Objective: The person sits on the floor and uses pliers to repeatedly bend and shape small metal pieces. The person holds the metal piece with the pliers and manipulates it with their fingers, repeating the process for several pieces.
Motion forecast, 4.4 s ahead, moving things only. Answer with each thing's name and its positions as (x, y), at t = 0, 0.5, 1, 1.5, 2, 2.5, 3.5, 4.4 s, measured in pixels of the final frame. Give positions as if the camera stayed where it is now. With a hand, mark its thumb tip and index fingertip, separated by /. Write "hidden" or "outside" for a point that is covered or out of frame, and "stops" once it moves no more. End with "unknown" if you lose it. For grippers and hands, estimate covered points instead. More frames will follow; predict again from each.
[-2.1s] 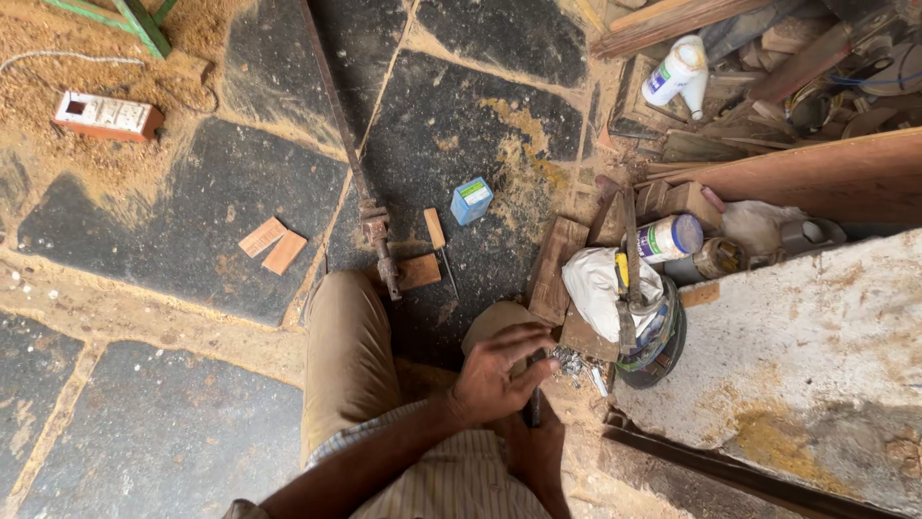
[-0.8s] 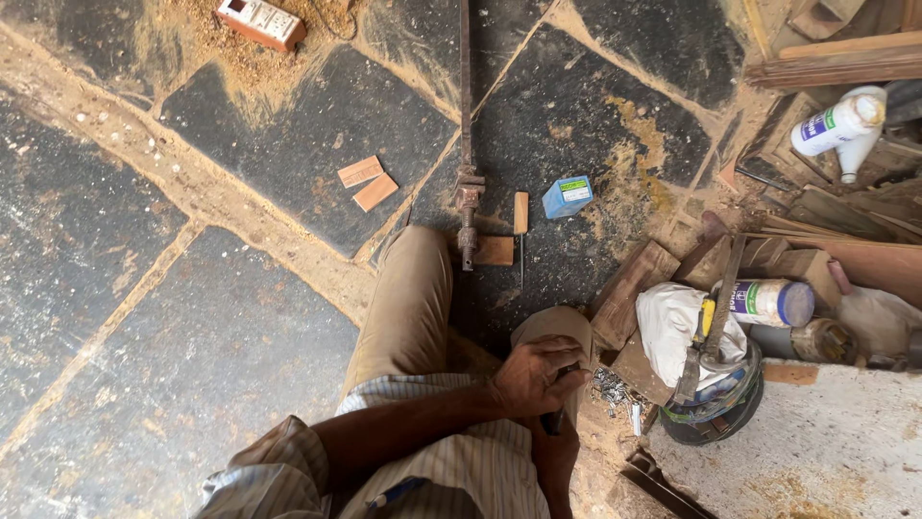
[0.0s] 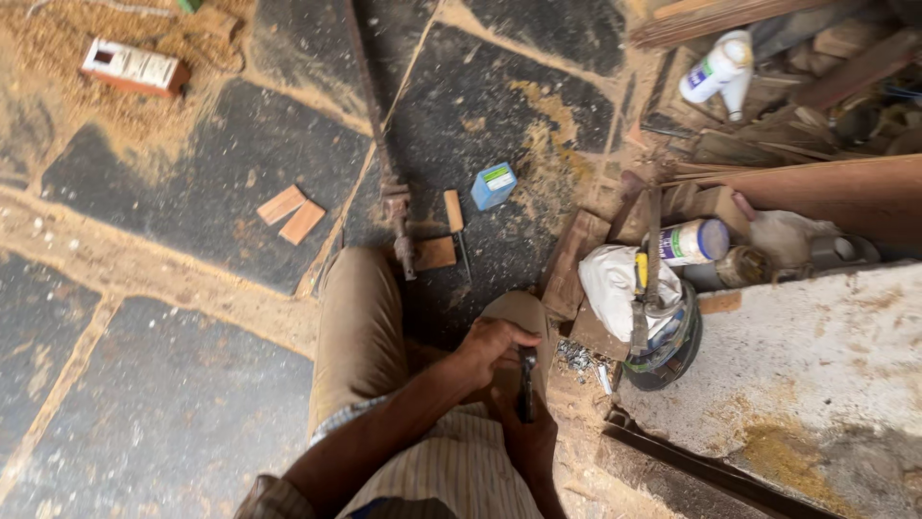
dark metal pincer pliers: (526, 383) (525, 375) (521, 392) (511, 390) (503, 386) (501, 388) (485, 389) (482, 392)
left hand: (537, 340)/(533, 342) (540, 355)/(536, 346) (537, 361)/(537, 348) (524, 337)/(525, 343) (529, 364)/(525, 345) (516, 341)/(516, 346) (514, 352)/(512, 347) (513, 357)/(513, 346)
right hand: (497, 395)/(512, 414) (498, 396)/(506, 406) (493, 403)/(506, 416) (484, 403)/(500, 425) (477, 403)/(488, 405) (478, 399)/(486, 414) (465, 399)/(476, 413) (465, 398)/(475, 407)

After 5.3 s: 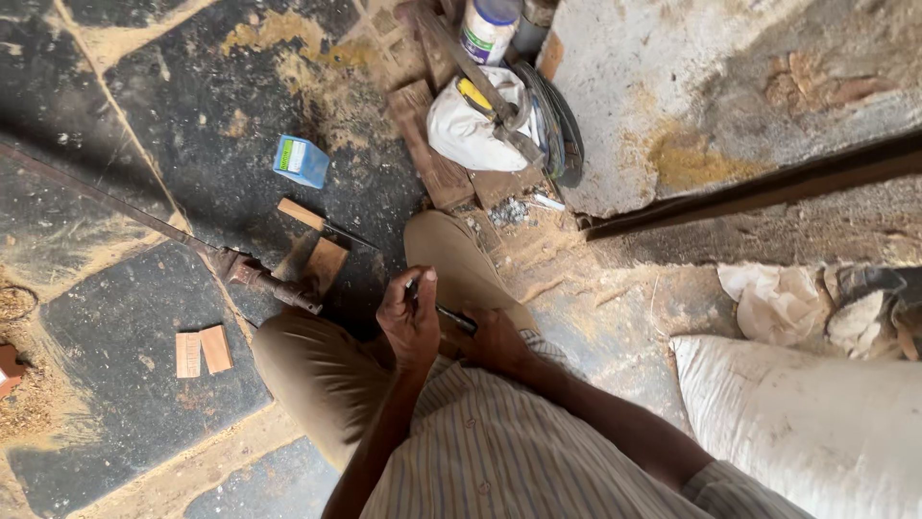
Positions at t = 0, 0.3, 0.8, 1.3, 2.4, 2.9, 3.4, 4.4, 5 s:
dark metal pincer pliers: (447, 311) (444, 303) (442, 297) (431, 297) (569, 256) (553, 292) (561, 315) (466, 290) (473, 311)
small metal nail: hidden hidden hidden hidden hidden hidden hidden (386, 312) (397, 348)
left hand: (429, 273)/(426, 267) (409, 262)/(421, 261) (425, 259)/(425, 250) (396, 252)/(405, 254) (496, 204)/(497, 213) (346, 251)/(352, 246) (362, 260)/(360, 267) (381, 320)/(363, 289) (388, 353)/(370, 319)
right hand: (445, 337)/(462, 319) (444, 331)/(461, 320) (440, 324)/(455, 318) (433, 326)/(448, 336) (564, 263)/(542, 265) (551, 314)/(568, 318) (565, 327)/(579, 340) (507, 314)/(490, 273) (518, 337)/(499, 300)

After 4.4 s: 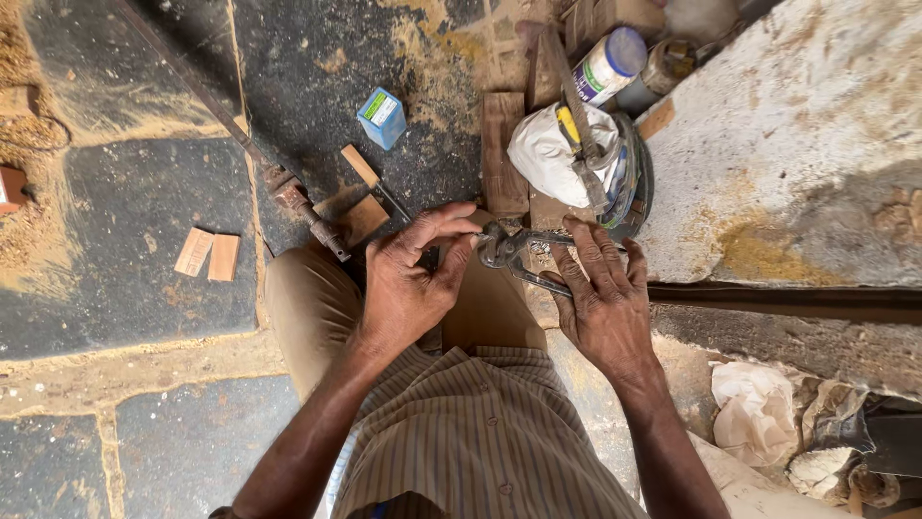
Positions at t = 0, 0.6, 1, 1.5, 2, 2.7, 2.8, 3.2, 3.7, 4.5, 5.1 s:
dark metal pincer pliers: (524, 255) (525, 275) (525, 274) (525, 276) (527, 278) (513, 327) (511, 325) (510, 329) (500, 314) (503, 326) (504, 317)
small metal nail: (477, 235) (477, 268) (480, 266) (481, 266) hidden hidden hidden hidden hidden hidden hidden
left hand: (468, 241)/(467, 208) (465, 271)/(466, 234) (467, 274)/(469, 241) (469, 272)/(472, 241) (476, 275)/(477, 247) (481, 294)/(496, 286) (482, 291)/(496, 290) (485, 292)/(495, 293) (502, 297)/(491, 272) (479, 284)/(486, 285) (501, 294)/(496, 277)
right hand: (550, 289)/(553, 246) (555, 311)/(555, 271) (554, 313)/(554, 272) (552, 311)/(554, 272) (544, 301)/(569, 273) (501, 337)/(518, 336) (501, 338)/(519, 338) (501, 341)/(519, 344) (491, 337)/(502, 339) (487, 339)/(507, 348) (491, 339)/(503, 348)

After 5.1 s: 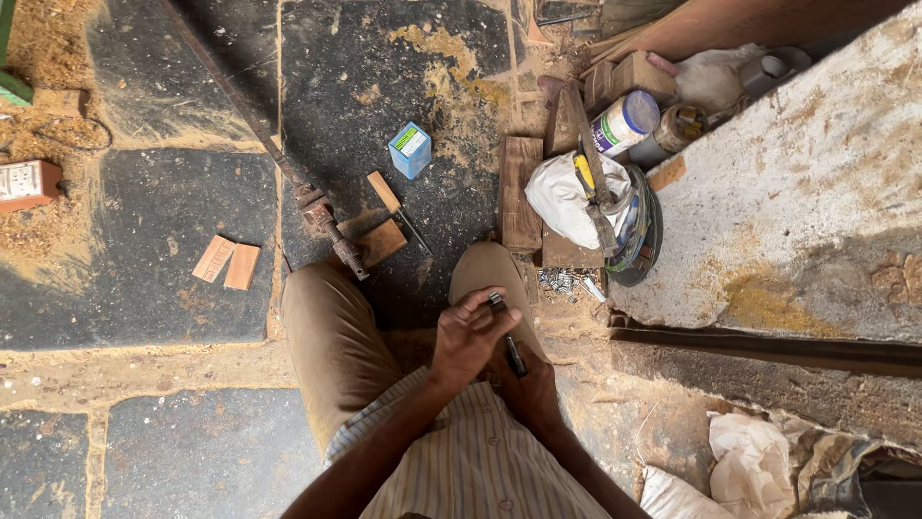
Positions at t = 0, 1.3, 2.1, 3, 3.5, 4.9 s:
dark metal pincer pliers: (507, 336) (505, 342) (490, 341) (494, 322) (497, 318) (560, 360)
left hand: (511, 309)/(506, 294) (509, 298)/(511, 300) (489, 288)/(493, 293) (508, 271)/(510, 268) (511, 273)/(510, 271) (463, 220)/(471, 219)
right hand: (493, 356)/(503, 366) (483, 363)/(494, 365) (472, 360)/(483, 359) (483, 339)/(490, 341) (488, 336)/(491, 350) (547, 373)/(555, 381)

